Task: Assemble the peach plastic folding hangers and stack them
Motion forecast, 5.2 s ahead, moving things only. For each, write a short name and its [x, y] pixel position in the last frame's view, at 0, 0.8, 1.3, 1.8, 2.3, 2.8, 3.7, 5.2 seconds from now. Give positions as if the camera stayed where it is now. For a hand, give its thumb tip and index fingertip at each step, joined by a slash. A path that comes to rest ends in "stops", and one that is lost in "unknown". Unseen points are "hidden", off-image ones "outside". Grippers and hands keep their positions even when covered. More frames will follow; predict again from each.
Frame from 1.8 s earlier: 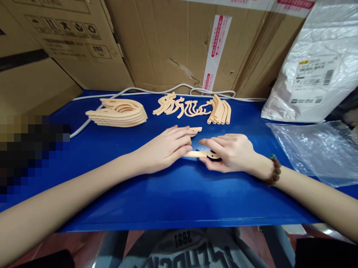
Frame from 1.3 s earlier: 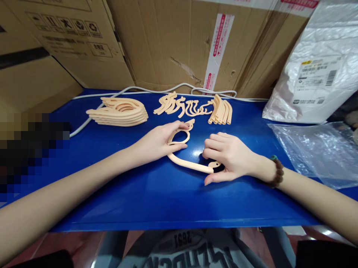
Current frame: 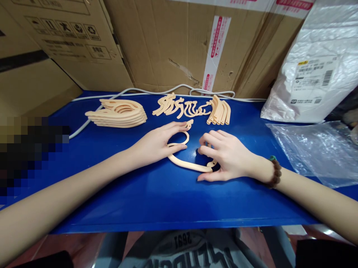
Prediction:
peach plastic folding hanger: [187, 158] [189, 157] [188, 157] [186, 153] [188, 151] [189, 150] [196, 149] [192, 146]
left hand: [189, 146]/[191, 130] [185, 143]/[189, 128] [187, 140]/[188, 126] [188, 143]/[189, 129] [190, 147]/[191, 132] [179, 143]/[195, 134] [183, 142]/[195, 127] [188, 158]/[193, 128]
right hand: [199, 182]/[204, 156] [198, 179]/[196, 155] [203, 172]/[194, 161] [207, 162]/[194, 158] [207, 159]/[197, 157] [207, 153]/[201, 152] [200, 147]/[202, 139] [198, 166]/[194, 131]

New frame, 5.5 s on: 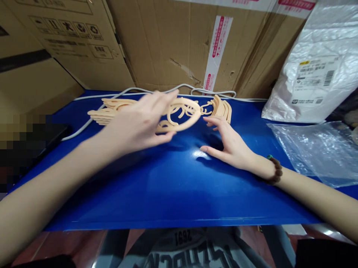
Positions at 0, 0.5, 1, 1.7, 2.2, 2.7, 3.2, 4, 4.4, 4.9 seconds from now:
peach plastic folding hanger: [178, 116] [120, 91] [120, 102] [120, 105] stops
left hand: [173, 128]/[176, 92] [119, 106]/[120, 80] [113, 111]/[119, 90] [114, 112]/[122, 94] [114, 113]/[122, 94] [113, 113]/[122, 94] [112, 115]/[117, 90] [110, 112]/[111, 90] [111, 116]/[110, 91] [111, 118]/[109, 91]
right hand: [202, 151]/[203, 119] [199, 157]/[195, 138] [199, 156]/[196, 141] stops

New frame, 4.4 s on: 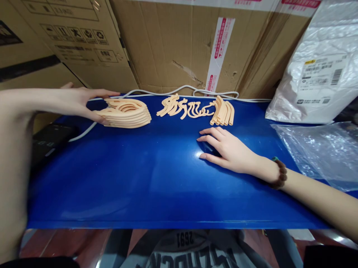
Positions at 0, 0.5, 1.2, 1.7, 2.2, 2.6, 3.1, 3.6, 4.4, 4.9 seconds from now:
left hand: [115, 118]/[114, 94] [115, 120]/[113, 94] [109, 119]/[110, 95] [107, 119]/[110, 95] unknown
right hand: [201, 157]/[199, 141] [201, 157]/[198, 142] [201, 158]/[198, 142] [201, 158]/[198, 142] [201, 158]/[198, 142] [201, 158]/[198, 142] [201, 157]/[199, 141] [203, 152]/[202, 136] [232, 121]/[231, 118] [230, 120]/[233, 117]

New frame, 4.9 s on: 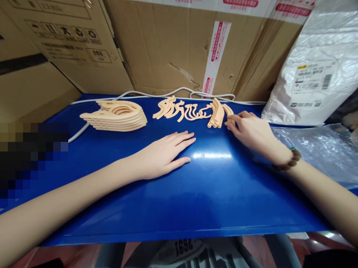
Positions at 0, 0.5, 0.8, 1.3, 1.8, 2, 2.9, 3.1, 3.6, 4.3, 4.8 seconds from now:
curved peach hanger arm: [228, 111] [235, 110] [215, 111] [200, 146] [201, 156] [183, 160] [171, 144] [176, 144] [187, 142] [191, 145] [183, 139]
curved peach hanger arm: [232, 111] [239, 109] [219, 110] [204, 143] [209, 137] [209, 139] [210, 154] stops
peach plastic hanger hook: [187, 112] [187, 112] [187, 112] [187, 112] [187, 112] [187, 112] [187, 112] [187, 112] [186, 113] [205, 127] [205, 120]
left hand: [191, 160]/[196, 140] [191, 160]/[196, 140] [190, 153]/[194, 128] [183, 144]/[189, 139] [187, 150]/[194, 142] [187, 149]/[188, 147] [197, 142]/[197, 139] [199, 137]/[198, 128] [191, 143]/[185, 137] [189, 150]/[188, 148] [186, 142]/[183, 139]
right hand: [228, 123]/[230, 120] [238, 118]/[241, 113] [224, 128]/[225, 122] [202, 158]/[204, 151] [213, 147]/[210, 147] [213, 146]/[210, 144] [200, 106]/[201, 107] [190, 102]/[190, 105] [183, 103]/[186, 108] [208, 133]/[209, 134] [197, 129]/[198, 132]

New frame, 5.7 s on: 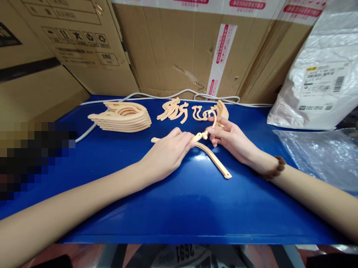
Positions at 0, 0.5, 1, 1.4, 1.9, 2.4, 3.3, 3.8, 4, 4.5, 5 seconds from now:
right hand: [209, 130]/[207, 120] [208, 132]/[207, 123] stops

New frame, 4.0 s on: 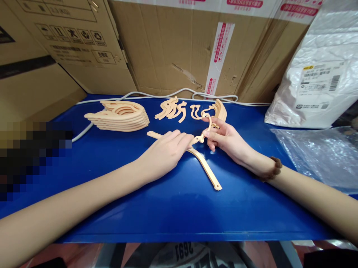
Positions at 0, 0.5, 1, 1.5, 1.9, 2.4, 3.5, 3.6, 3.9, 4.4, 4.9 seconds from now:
curved peach hanger arm: [173, 139] [172, 139] [174, 140] [174, 141] [172, 141] [173, 141] [177, 145] [178, 145] [172, 151] [172, 153] [170, 155]
curved peach hanger arm: [205, 165] [205, 165] [205, 165] [205, 165] [205, 165] [205, 165] [205, 165] [210, 157] [211, 147] [216, 147] [216, 147]
peach plastic hanger hook: [210, 124] [210, 125] [208, 126] [209, 125] [212, 124] [213, 123] [192, 114] [192, 116] [188, 120] [192, 121] [193, 126]
left hand: [190, 145]/[191, 144] [190, 145]/[189, 143] [193, 146]/[191, 146] [191, 147]/[190, 146] [190, 147]/[189, 147] [189, 147]/[190, 146] [191, 138]/[190, 135] [193, 137]/[189, 138] [196, 138]/[188, 145] [192, 137]/[195, 138] [194, 139]/[196, 142]
right hand: [204, 132]/[202, 119] [202, 134]/[201, 118] [204, 133]/[199, 119] [203, 134]/[200, 119] [202, 133]/[203, 118] [203, 133]/[205, 119] [195, 153]/[194, 123] [200, 149]/[193, 131] [205, 145]/[198, 142] [203, 146]/[199, 144] [195, 149]/[199, 149]

